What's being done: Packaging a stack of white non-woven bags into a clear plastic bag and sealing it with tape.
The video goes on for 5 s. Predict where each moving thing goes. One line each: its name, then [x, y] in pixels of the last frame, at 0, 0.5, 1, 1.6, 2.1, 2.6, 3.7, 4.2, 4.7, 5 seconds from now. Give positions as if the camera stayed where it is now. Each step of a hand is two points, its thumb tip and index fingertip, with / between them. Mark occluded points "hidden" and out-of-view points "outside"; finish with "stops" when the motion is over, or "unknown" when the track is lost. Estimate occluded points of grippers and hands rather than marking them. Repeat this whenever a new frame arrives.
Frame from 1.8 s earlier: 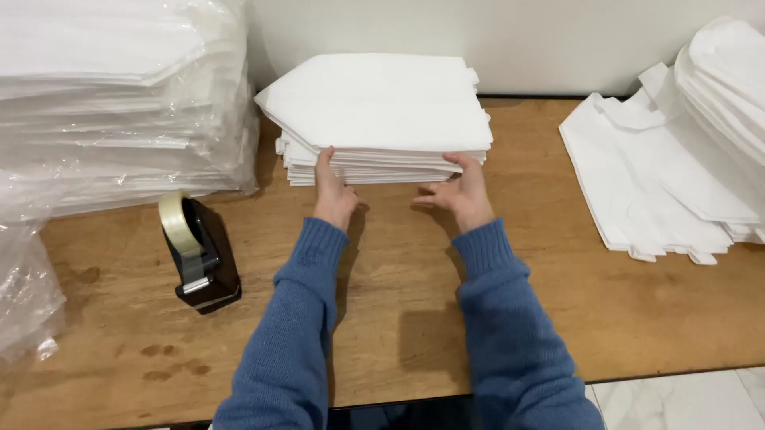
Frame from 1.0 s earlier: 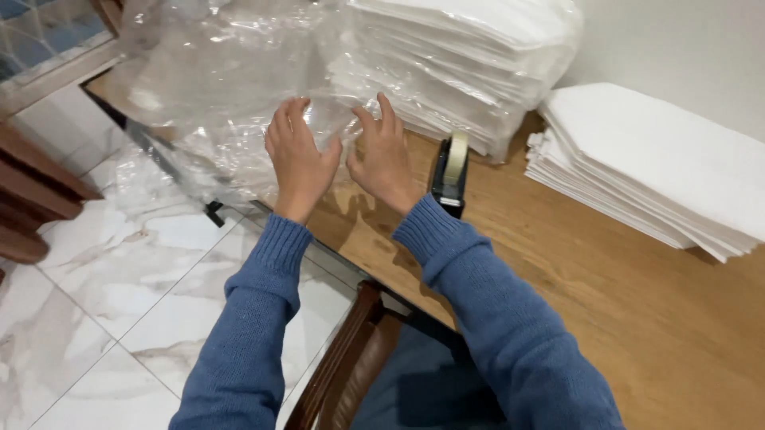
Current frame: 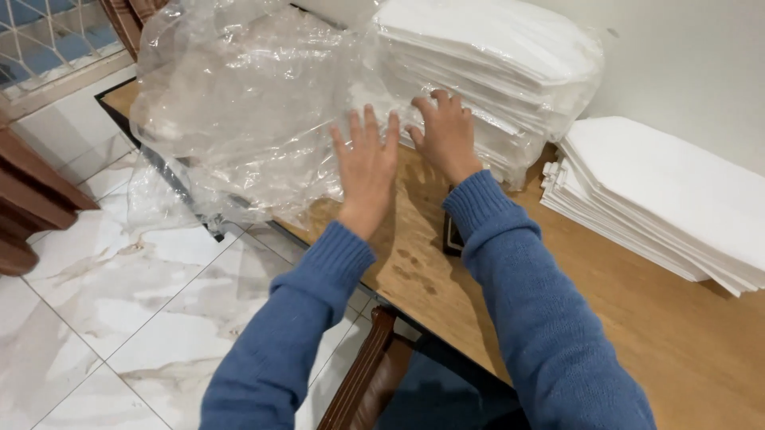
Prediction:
clear plastic bag: [251, 113] [266, 100] [318, 83] [432, 111] [655, 132] [743, 170] outside outside outside outside
left hand: [380, 148]/[392, 115] [377, 130]/[385, 123] [343, 122]/[352, 132] [453, 191]/[460, 147] [392, 126]/[389, 110] [376, 175]/[348, 150] outside unknown
right hand: [410, 130]/[416, 102] [449, 116]/[438, 64] [474, 91]/[446, 57] [525, 77]/[501, 54] [764, 130]/[743, 117] outside outside outside outside outside

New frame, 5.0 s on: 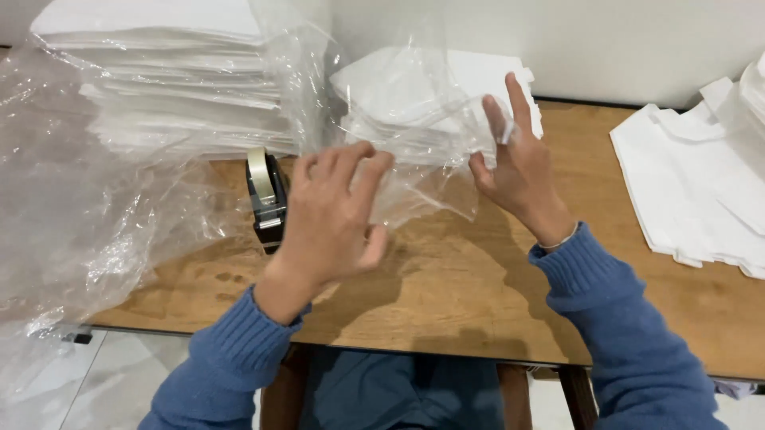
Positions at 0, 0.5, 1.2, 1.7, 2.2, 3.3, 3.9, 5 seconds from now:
stack of white non-woven bags: [436, 102] [436, 102] [436, 102] [436, 102] [466, 103] [575, 252] [571, 277] [495, 282]
clear plastic bag: [382, 119] [373, 133] [349, 129] stops
left hand: [380, 214]/[383, 161] [407, 248]/[417, 193] [519, 224]/[512, 177] [432, 123]/[419, 154] [384, 119]/[380, 147] [479, 214]/[492, 214] [473, 222]/[477, 243] [393, 247]/[407, 200]
right hand: [483, 149]/[492, 99] [450, 184]/[457, 160] [509, 118]/[499, 166] [490, 97]/[493, 147] [505, 129]/[523, 155] [620, 196]/[599, 201] [618, 214]/[608, 228] [533, 220]/[567, 174]

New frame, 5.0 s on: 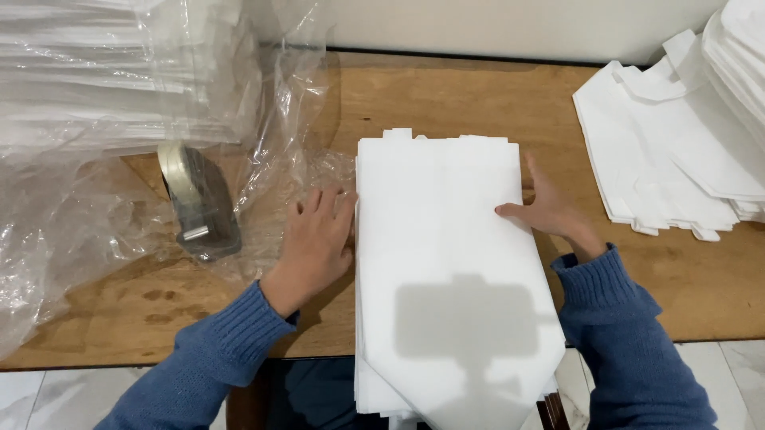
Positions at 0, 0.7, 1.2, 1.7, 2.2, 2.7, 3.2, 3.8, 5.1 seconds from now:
clear plastic bag: [275, 137] [293, 63] [438, 37] [466, 9] [470, 2] [472, 21] [469, 30] [489, 41] [447, 49]
left hand: [342, 251]/[352, 197] outside outside [396, 90]/[378, 121] [370, 83]/[378, 99] [352, 45]/[336, 22] [345, 54]/[334, 41] [442, 130]/[423, 113] [454, 158]/[448, 165]
right hand: [492, 211]/[527, 155] [437, 170]/[453, 105] [476, 64]/outside [531, 74]/[531, 5] [561, 53]/[553, 16] [570, 69]/[561, 68] [553, 82]/[543, 79] [542, 88]/[546, 79] [575, 73]/[565, 41]

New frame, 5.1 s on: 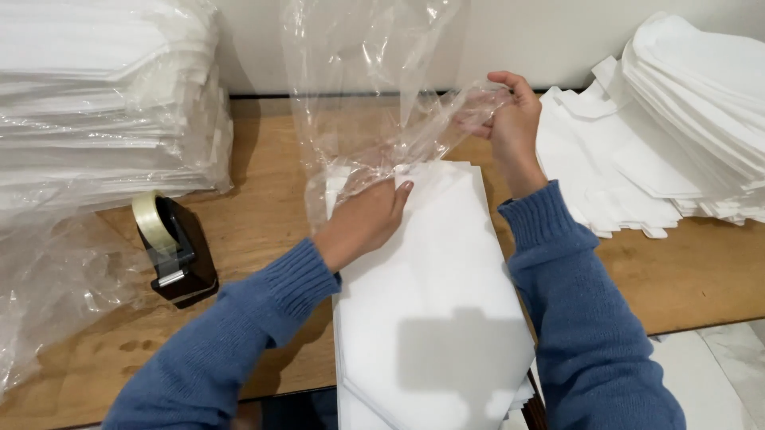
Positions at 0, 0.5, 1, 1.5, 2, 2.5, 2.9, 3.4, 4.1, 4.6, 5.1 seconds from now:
stack of white non-woven bags: [428, 301] [428, 301] [428, 301] [426, 300] [419, 304] [408, 301] [398, 308] [415, 306] [414, 301] [408, 301] [401, 289]
clear plastic bag: [382, 96] [386, 90] [385, 103] [385, 103] [385, 103] [425, 104] [443, 118] [437, 129] [441, 126] [428, 130] [440, 133]
left hand: [406, 185]/[405, 191] [347, 169]/[355, 143] [360, 216]/[367, 205] [370, 207]/[333, 210] [360, 228]/[324, 207] [345, 113]/[363, 111] [400, 148]/[397, 153] [337, 148]/[357, 114] [407, 149]/[400, 149] [426, 169]/[430, 167] [373, 189]/[376, 177]
right hand: [502, 105]/[488, 79] [468, 135]/[477, 105] [472, 182]/[481, 152] [444, 207]/[459, 216] [428, 228]/[441, 218] [440, 245]/[450, 206] [452, 299]/[463, 233] [438, 251]/[451, 208] [421, 228]/[435, 194] [411, 220]/[422, 189] [410, 211]/[431, 199]

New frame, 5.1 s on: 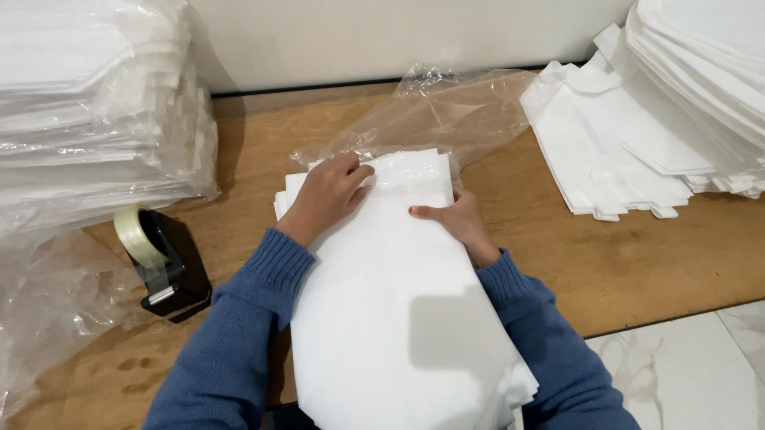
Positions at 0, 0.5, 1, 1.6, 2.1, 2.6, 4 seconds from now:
stack of white non-woven bags: [397, 293] [393, 289] [395, 289] [399, 290] [415, 288] [413, 291] [418, 303]
clear plastic bag: [430, 123] [431, 116] [429, 119] [433, 123] [422, 122] [420, 123] [395, 124]
left hand: [363, 186]/[366, 174] [375, 204]/[376, 198] [297, 177]/[308, 160] [296, 170]/[296, 172] [291, 179]/[294, 193] [282, 178]/[284, 175] [291, 251]/[283, 240]
right hand: [402, 210]/[424, 195] [420, 206]/[448, 181] [423, 208]/[427, 207] [431, 210]/[431, 206] [451, 212]/[450, 207] [442, 212]/[447, 201] [443, 218]/[441, 197]

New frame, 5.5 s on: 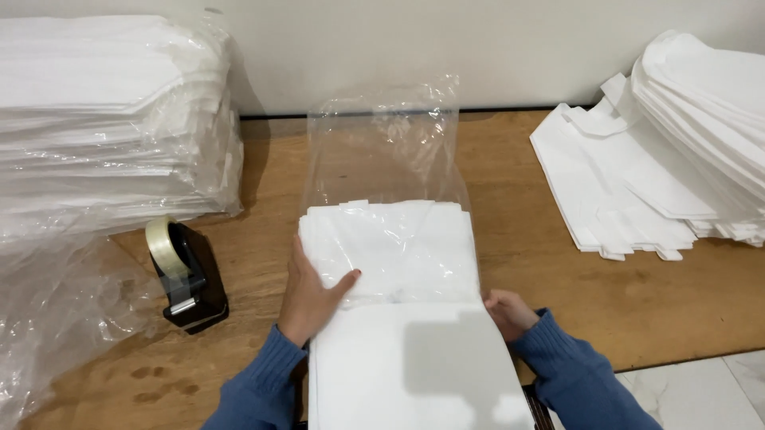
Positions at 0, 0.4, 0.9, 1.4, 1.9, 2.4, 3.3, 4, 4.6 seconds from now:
stack of white non-woven bags: [406, 334] [407, 331] [403, 329] [393, 284] [394, 278] [394, 278] [393, 280] [394, 300] [384, 313]
clear plastic bag: [388, 197] [378, 204] [394, 282] [388, 229] [389, 230] [389, 230] [393, 240] [393, 254] [379, 254]
left hand: [358, 267]/[298, 236] [311, 242]/[286, 248] [335, 349]/[338, 337] [342, 275]/[326, 270] [316, 251]/[291, 220] [319, 154]/[309, 143] [356, 135]/[341, 147] [344, 158]/[334, 158] [338, 248]/[326, 254]
right hand: [481, 297]/[465, 298] [480, 234]/[482, 233] [466, 353]/[459, 336] [439, 292]/[444, 282] [489, 217]/[494, 204] [476, 204]/[481, 190] [426, 136]/[433, 162] [434, 162]/[441, 166] [413, 254]/[424, 259]

